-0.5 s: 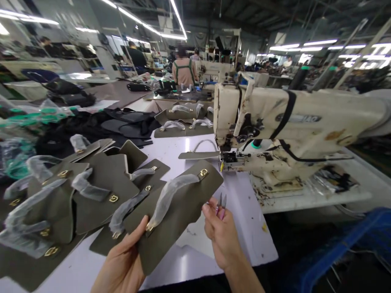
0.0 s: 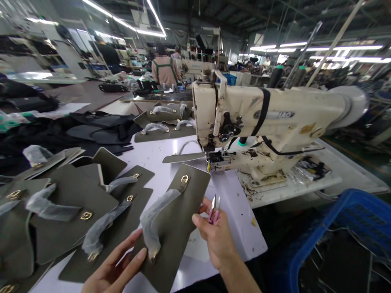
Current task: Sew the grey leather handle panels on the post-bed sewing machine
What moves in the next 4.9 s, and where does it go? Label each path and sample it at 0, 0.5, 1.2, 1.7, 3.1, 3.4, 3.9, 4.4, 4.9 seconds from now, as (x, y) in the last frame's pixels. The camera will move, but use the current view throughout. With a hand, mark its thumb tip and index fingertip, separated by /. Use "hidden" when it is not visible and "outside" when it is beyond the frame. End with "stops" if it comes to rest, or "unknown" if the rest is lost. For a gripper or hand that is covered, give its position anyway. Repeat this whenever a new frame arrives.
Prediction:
grey leather panel with wrapped handle: (171, 225) (182, 222) (202, 220) (203, 216) (211, 219) (204, 221) (206, 221) (207, 219) (213, 215)
pink thread snips: (214, 211) (223, 206) (224, 208) (225, 236) (205, 256) (194, 289) outside outside outside
right hand: (192, 218)/(193, 201) (205, 206)/(206, 195) (210, 205)/(207, 199) (209, 247)/(206, 222) (190, 254)/(187, 242) (196, 280)/(178, 266) (187, 273)/(178, 277) (197, 272)/(183, 269) (184, 281)/(177, 286)

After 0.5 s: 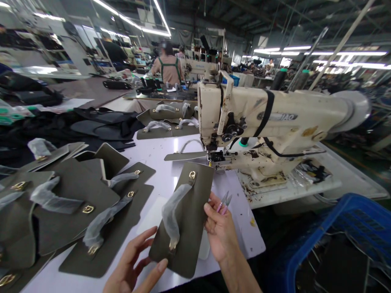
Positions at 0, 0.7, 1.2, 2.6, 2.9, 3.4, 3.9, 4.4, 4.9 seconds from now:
grey leather panel with wrapped handle: (182, 218) (202, 217) (203, 213) (211, 216) (204, 218) (206, 218) (208, 216) (213, 213) (208, 220)
pink thread snips: (224, 204) (224, 206) (225, 233) (204, 252) (192, 284) outside (190, 292) outside outside
left hand: (161, 258)/(154, 231) (197, 263)/(198, 234) (197, 264)/(202, 234) (195, 236)/(196, 221) (192, 237)/(191, 221) (194, 237)/(194, 223) (197, 236)/(194, 225) (198, 236)/(199, 226) (193, 235)/(193, 228)
right hand: (206, 204)/(207, 193) (211, 203)/(207, 197) (209, 243)/(206, 220) (190, 250)/(187, 238) (195, 275)/(178, 261) (187, 268)/(178, 271) (196, 267)/(183, 264) (184, 274)/(177, 280) (187, 276)/(178, 292)

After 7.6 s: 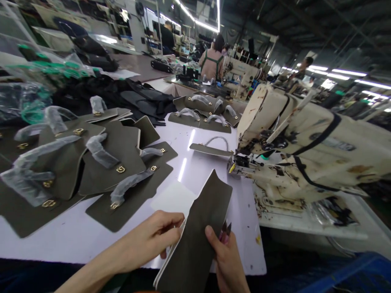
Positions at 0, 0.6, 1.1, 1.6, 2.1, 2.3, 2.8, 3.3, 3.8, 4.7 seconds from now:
grey leather panel with wrapped handle: (197, 238) (208, 227) (207, 235) (217, 239) (221, 225) (220, 228) (219, 240) (221, 242) stops
pink thread snips: (225, 234) (225, 255) (223, 249) (240, 246) (243, 251) (236, 249) (233, 252) (234, 251) (226, 246) hidden
left hand: (182, 233)/(177, 243) (204, 229)/(191, 244) (207, 239)/(192, 254) (210, 236)/(199, 251) (219, 240)/(208, 256) (220, 240)/(207, 257) (221, 248)/(214, 266) (223, 247)/(214, 265) (225, 254)/(215, 270) (223, 265)/(214, 280)
right hand: (210, 227)/(208, 214) (205, 253)/(208, 222) (212, 241)/(204, 239) (229, 245)/(227, 234) (230, 240)/(225, 257) (229, 242)/(225, 254) (224, 247)/(220, 270) (226, 244)/(224, 272) (233, 238)/(223, 271) (224, 243)/(222, 272)

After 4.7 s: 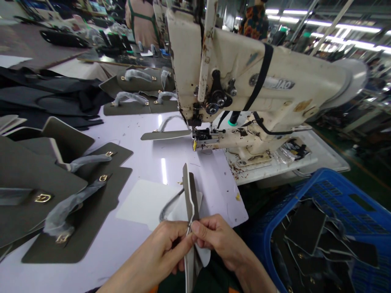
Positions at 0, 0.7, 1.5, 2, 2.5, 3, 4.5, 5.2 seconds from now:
grey leather panel with wrapped handle: (191, 224) (202, 231) (195, 225) (194, 226) (196, 226) (196, 223) (197, 225) (196, 228)
pink thread snips: hidden (222, 210) (208, 223) (207, 226) (204, 229) (201, 225) (199, 233) (199, 236)
left hand: (198, 239)/(194, 254) (192, 235)/(180, 257) (197, 226)/(191, 246) (200, 229)/(194, 247) (199, 232)/(197, 250) (199, 230)/(194, 251) (201, 240)/(198, 260) (195, 240)/(194, 265)
right hand: (190, 223)/(198, 245) (203, 218)/(204, 222) (196, 222)/(200, 240) (196, 224)/(197, 248) (208, 211)/(202, 244) (202, 217)/(202, 243) (200, 228)/(205, 252) (201, 229)/(202, 256)

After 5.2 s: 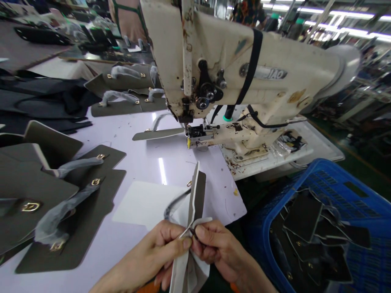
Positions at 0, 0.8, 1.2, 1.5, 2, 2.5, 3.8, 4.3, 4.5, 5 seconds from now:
grey leather panel with wrapped handle: (193, 226) (193, 227) (201, 229) (199, 228) (200, 231) (195, 227) (198, 229) stops
pink thread snips: (195, 234) (197, 236) (223, 215) (212, 225) (210, 218) (216, 218) (209, 228) (201, 225) (200, 227) (213, 233)
left hand: (192, 238)/(192, 263) (189, 237)/(188, 259) (202, 246)/(191, 268) (198, 242)/(184, 264) (188, 230)/(180, 245) (190, 225)/(177, 242) (199, 229)/(190, 251) (201, 233)/(199, 250) (199, 239)/(191, 257) (198, 238)/(185, 263)
right hand: (197, 227)/(200, 253) (198, 231)/(200, 256) (198, 235)/(206, 227) (195, 257)/(196, 229) (207, 233)/(196, 231) (202, 239)/(196, 225) (199, 229)/(203, 246) (209, 220)/(205, 250) (207, 223)/(208, 252) (194, 229)/(206, 250)

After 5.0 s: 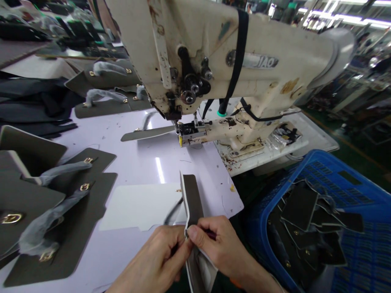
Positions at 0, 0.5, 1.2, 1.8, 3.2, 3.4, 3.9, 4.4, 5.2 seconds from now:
grey leather panel with wrapped handle: (195, 229) (193, 232) (191, 232) (190, 220) (197, 212) (198, 204) (198, 208) (194, 209) (192, 203)
pink thread snips: (208, 233) (207, 218) (201, 219) (239, 187) (196, 212) (197, 212) (200, 212) (203, 212) (215, 205)
left hand: (193, 239)/(180, 264) (193, 238)/(179, 262) (179, 221)/(172, 237) (186, 210)/(184, 210) (193, 218)/(192, 226) (194, 221)/(193, 225) (194, 224)/(194, 229) (192, 219)/(186, 231) (191, 213)/(184, 194)
right hand: (188, 230)/(202, 250) (184, 246)/(193, 224) (198, 220)/(197, 223) (226, 189)/(231, 191) (201, 210)/(198, 234) (194, 213)/(198, 230) (194, 210)/(201, 231) (195, 209)/(188, 211) (199, 201)/(198, 201)

